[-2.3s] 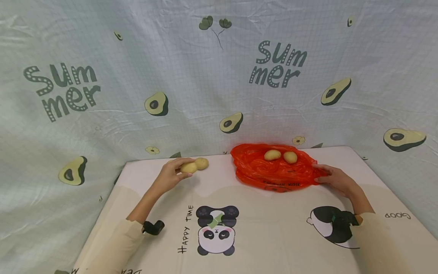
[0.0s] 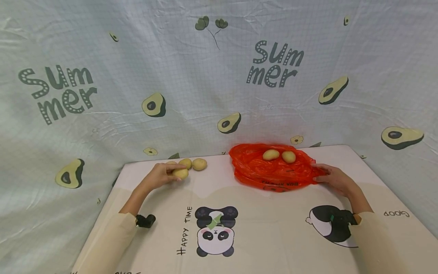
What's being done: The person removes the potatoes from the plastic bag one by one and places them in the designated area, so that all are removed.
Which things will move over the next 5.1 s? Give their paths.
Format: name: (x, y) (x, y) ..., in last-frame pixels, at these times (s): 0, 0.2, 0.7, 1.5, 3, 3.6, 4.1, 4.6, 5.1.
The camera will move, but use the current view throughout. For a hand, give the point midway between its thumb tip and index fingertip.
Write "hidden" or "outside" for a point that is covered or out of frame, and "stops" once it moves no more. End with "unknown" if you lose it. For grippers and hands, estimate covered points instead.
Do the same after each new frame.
left hand: (180, 174) (180, 173) (182, 175) (179, 175) (201, 168) (227, 168) (243, 162) (262, 158) (272, 157)

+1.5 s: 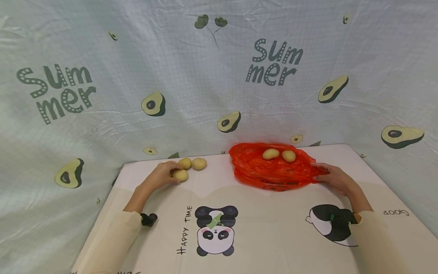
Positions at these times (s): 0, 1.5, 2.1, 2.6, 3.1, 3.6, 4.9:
left hand: (178, 175) (201, 168) (227, 167) (243, 162) (261, 157) (271, 157) (287, 153)

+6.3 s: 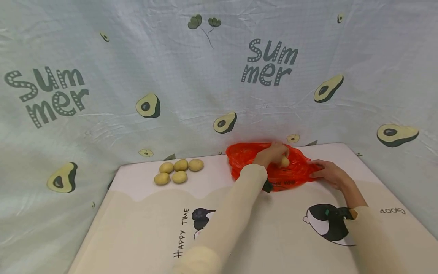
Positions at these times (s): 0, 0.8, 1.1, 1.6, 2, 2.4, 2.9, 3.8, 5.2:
yellow potato: (283, 161) (269, 156) (261, 156) (254, 162) (247, 162) (243, 166) (239, 166) (225, 169) (204, 170)
left hand: (282, 162) (271, 157) (265, 159) (257, 163) (249, 166) (245, 169) (240, 168) (226, 169) (206, 171)

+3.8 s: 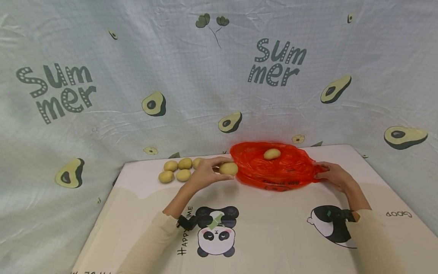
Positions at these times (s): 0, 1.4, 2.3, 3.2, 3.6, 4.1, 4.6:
yellow potato: (229, 169) (209, 170) (203, 170) (200, 169) (200, 168) (199, 169) (199, 172)
left hand: (230, 170) (210, 171) (204, 170) (202, 169) (202, 168) (200, 169) (200, 172)

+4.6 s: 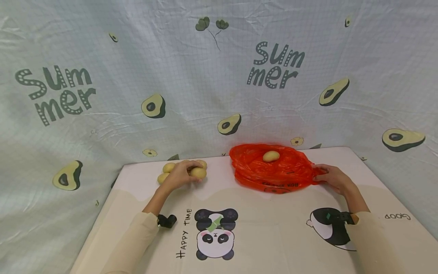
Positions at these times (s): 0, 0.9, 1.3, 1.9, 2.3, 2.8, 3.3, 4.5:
left hand: (199, 174) (199, 176) (199, 176) (199, 177) (199, 174) (215, 168) (235, 159) (257, 156)

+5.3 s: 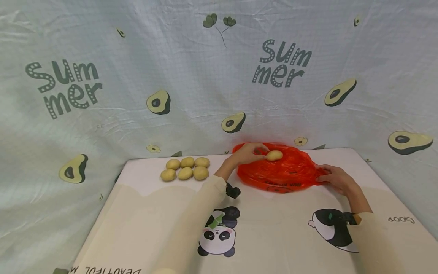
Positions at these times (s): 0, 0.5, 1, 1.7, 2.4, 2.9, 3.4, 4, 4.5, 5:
yellow potato: (274, 155) (274, 155) (275, 155) (277, 156) (277, 158) (276, 160) (264, 159) (251, 163) (249, 166) (242, 170)
left hand: (264, 155) (262, 153) (269, 153) (277, 155) (277, 160) (275, 162) (265, 161) (253, 165) (250, 167) (244, 172)

